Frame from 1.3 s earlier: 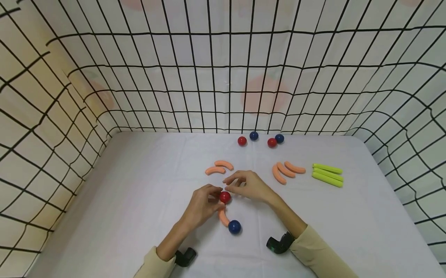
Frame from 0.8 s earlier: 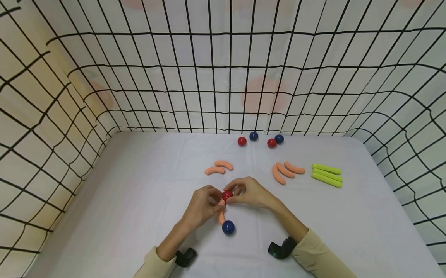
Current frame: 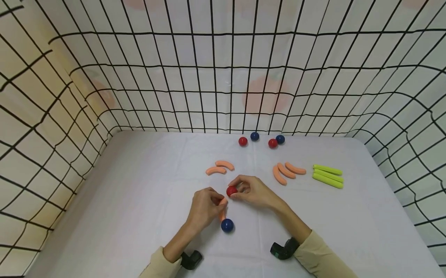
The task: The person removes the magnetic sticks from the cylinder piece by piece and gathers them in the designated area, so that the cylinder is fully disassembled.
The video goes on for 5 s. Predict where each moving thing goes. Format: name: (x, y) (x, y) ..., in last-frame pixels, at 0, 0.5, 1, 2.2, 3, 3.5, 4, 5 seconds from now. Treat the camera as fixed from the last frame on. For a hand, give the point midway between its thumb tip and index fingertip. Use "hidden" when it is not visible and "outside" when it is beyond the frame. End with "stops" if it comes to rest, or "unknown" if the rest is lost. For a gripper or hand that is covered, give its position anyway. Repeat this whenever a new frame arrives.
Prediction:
red magnetic ball: (231, 191) (251, 156) (253, 144) stops
blue magnetic ball: (227, 225) (226, 226) (226, 226) (226, 221) (227, 221) (226, 221) (230, 222) (261, 154)
curved peach magnetic stick: (222, 212) (222, 211) (222, 211) (220, 207) (220, 207) (220, 208) (220, 205) (218, 189)
right hand: (233, 192) (253, 155) (256, 144) (244, 167) (229, 220) (228, 221) (232, 222) (263, 153)

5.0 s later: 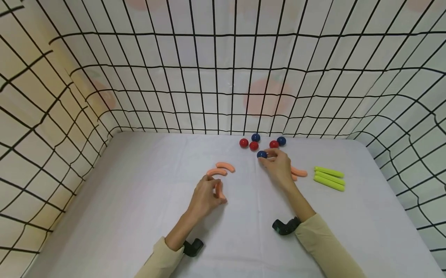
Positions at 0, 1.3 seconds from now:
blue magnetic ball: (262, 155) (265, 146)
right hand: (264, 155) (269, 144)

